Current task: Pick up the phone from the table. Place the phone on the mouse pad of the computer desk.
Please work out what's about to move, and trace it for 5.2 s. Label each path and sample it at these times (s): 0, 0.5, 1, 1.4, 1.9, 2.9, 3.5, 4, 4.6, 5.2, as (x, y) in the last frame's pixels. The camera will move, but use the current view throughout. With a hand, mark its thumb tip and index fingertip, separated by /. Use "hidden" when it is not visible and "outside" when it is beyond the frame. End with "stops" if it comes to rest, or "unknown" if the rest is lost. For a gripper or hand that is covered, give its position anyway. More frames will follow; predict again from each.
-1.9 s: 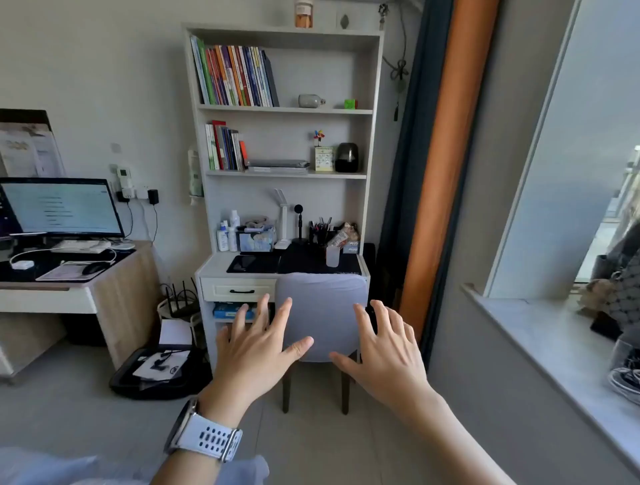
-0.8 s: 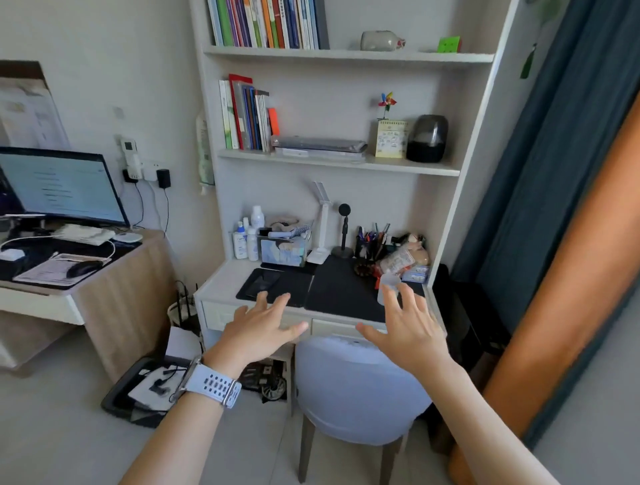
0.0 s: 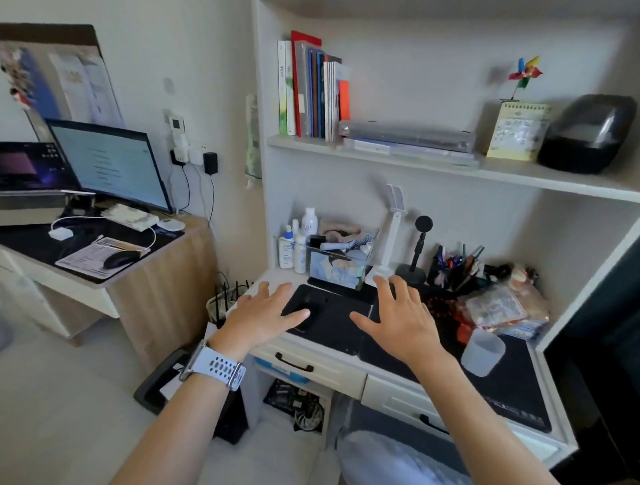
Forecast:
black smartphone: (308, 311) (308, 311) (308, 311) (308, 311) (307, 310) (317, 243) (318, 196) (289, 192) (131, 202) outside
left hand: (307, 311)/(289, 283) (292, 274)/(283, 263) (306, 267)/(295, 254) (314, 275)/(304, 270) (310, 288)/(297, 292) (316, 232)/(320, 229) (315, 186)/(321, 181) (285, 181)/(290, 178) (120, 190)/(126, 177) outside
right hand: (351, 311)/(377, 274) (321, 278)/(346, 258) (318, 277)/(341, 260) (318, 284)/(341, 271) (309, 304)/(329, 302) (322, 241)/(323, 236) (321, 198)/(320, 189) (294, 194)/(290, 184) (140, 202)/(128, 188) outside

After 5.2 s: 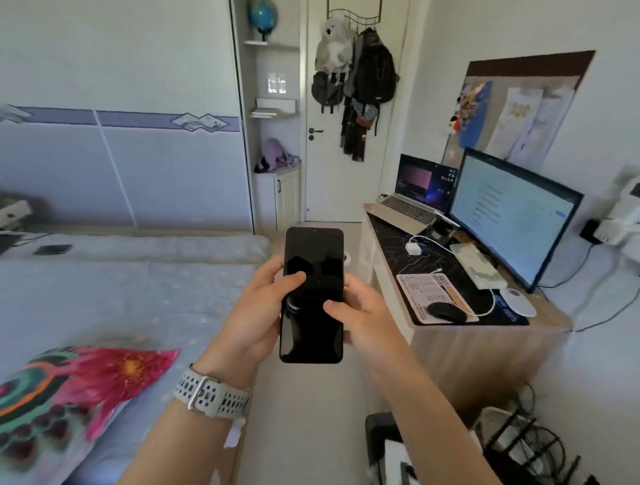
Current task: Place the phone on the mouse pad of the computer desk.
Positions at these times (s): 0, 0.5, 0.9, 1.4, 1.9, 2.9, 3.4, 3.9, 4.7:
black smartphone: (312, 295) (327, 266) (340, 249) (311, 200) (304, 180) (386, 157) (414, 167) (439, 178) (426, 226)
left hand: (304, 275)/(317, 259) (317, 245)/(326, 233) (332, 231)/(342, 219) (304, 186)/(312, 177) (300, 168)/(306, 161) (387, 151)/(393, 146) (420, 164)/(427, 161) (444, 174)/(451, 171) (431, 223)/(436, 221)
right hand: (325, 305)/(314, 286) (340, 273)/(328, 257) (352, 255)/(341, 241) (318, 203)/(311, 192) (310, 183)/(305, 172) (390, 160)/(388, 153) (416, 171)/(417, 163) (440, 182)/(444, 178) (424, 229)/(427, 225)

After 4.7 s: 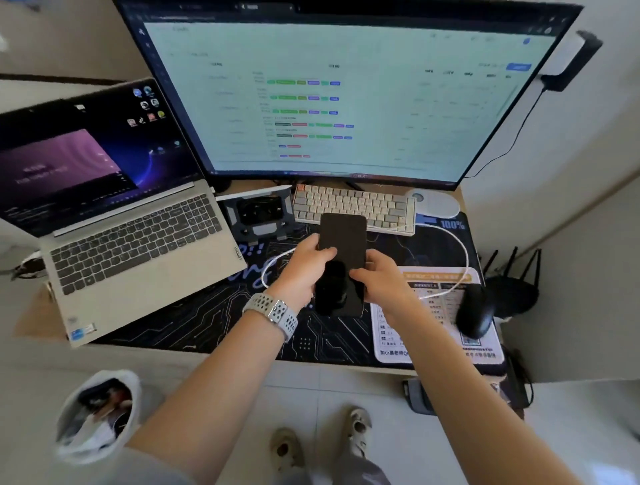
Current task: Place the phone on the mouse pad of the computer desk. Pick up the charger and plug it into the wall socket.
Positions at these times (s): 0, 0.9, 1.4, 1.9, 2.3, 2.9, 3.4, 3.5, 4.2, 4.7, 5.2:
black smartphone: (340, 265) (342, 306) (345, 301) stops
white charger plug: (294, 290) (294, 290) (306, 277) (305, 287) (300, 293) (314, 135) outside outside outside outside outside
white charging cable: (440, 228) (440, 228) (440, 228) (410, 218) (419, 215) (378, 167) (351, 174) (339, 206) (389, 200) (417, 212) (393, 110)
left hand: (333, 249)/(343, 239) (333, 303)/(338, 307) (307, 268)/(308, 275) (314, 306)/(304, 273) (291, 300)/(298, 273) (328, 151)/(321, 117) outside outside outside outside outside
right hand: (352, 274)/(345, 262) (349, 322)/(360, 322) (349, 316)/(362, 315) (381, 292)/(380, 281) (384, 281)/(379, 273) (411, 154)/(407, 154) (408, 176)/(394, 170) (395, 201)/(383, 199) (391, 218)/(382, 217) (383, 5)/(371, 22) (402, 143)/(397, 166)

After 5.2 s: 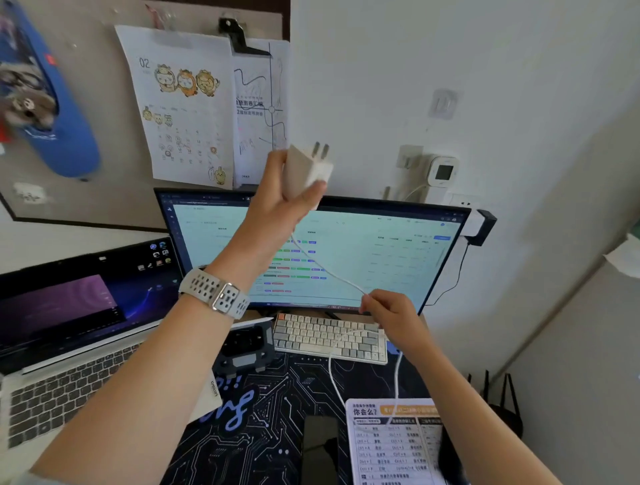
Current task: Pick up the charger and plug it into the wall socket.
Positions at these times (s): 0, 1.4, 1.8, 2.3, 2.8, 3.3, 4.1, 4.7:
white charger plug: (306, 174) (534, 120) (587, 117) (539, 165) (499, 189) (477, 193) (474, 196) (471, 201)
white charging cable: (352, 285) (367, 244) (420, 242) (465, 249) (489, 243) (486, 247) (500, 237) (497, 240)
left hand: (325, 180)/(309, 164) (358, 245)/(354, 270) (406, 245)/(396, 262) (460, 243)/(461, 245) (466, 227)/(467, 233) (468, 231)/(477, 229) (477, 239)/(488, 227) (473, 238)/(485, 228)
right hand: (363, 296)/(361, 315) (544, 110)/(539, 107) (581, 123)/(600, 108) (535, 168)/(541, 153) (500, 197)/(498, 183) (494, 189)/(480, 184) (480, 190)/(462, 187) (476, 192)/(460, 191)

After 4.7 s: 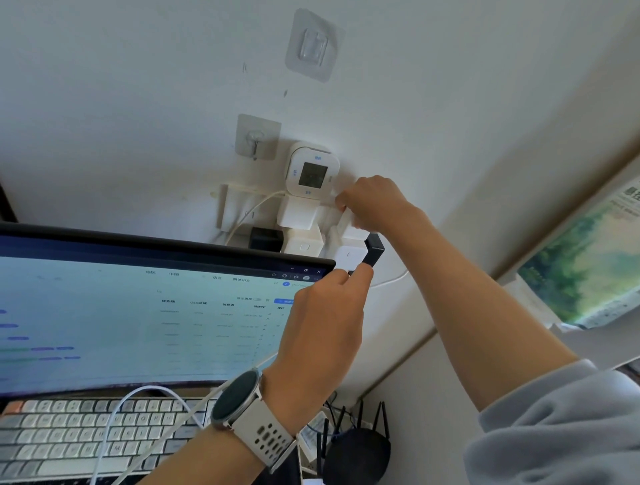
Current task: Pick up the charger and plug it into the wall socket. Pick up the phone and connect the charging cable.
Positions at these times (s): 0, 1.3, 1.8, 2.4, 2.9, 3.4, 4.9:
white charging cable: (380, 284) (286, 331) (204, 394) (135, 446) outside outside outside
left hand: (336, 308)/(355, 298) (279, 354)/(285, 344) outside/(120, 482) outside outside outside outside
right hand: (362, 209)/(342, 203) (318, 302)/(289, 289) (205, 429)/(200, 432) outside outside outside outside

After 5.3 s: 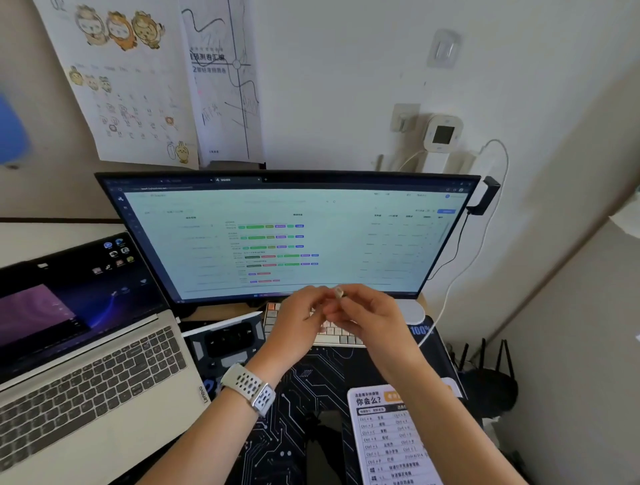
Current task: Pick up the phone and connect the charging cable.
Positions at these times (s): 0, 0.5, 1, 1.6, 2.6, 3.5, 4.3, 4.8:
black smartphone: (325, 449) (325, 449) (325, 449) (325, 449) (334, 378) (319, 198) (321, 204) (312, 196)
white charging cable: (432, 328) (393, 364) (400, 380) (386, 359) (388, 359) (385, 322) (407, 341) (416, 338)
left hand: (332, 299)/(349, 297) (352, 292)/(364, 284) (322, 366)/(310, 370) (344, 434)/(302, 405) (336, 349)/(317, 348) (296, 182)/(292, 177) (303, 188)/(301, 185) (288, 172)/(274, 165)
right hand: (339, 302)/(328, 297) (358, 265)/(348, 283) (363, 280)/(354, 298) (371, 305)/(361, 321) (368, 295)/(363, 315) (357, 240)/(367, 284) (340, 232)/(378, 274) (340, 230)/(381, 267)

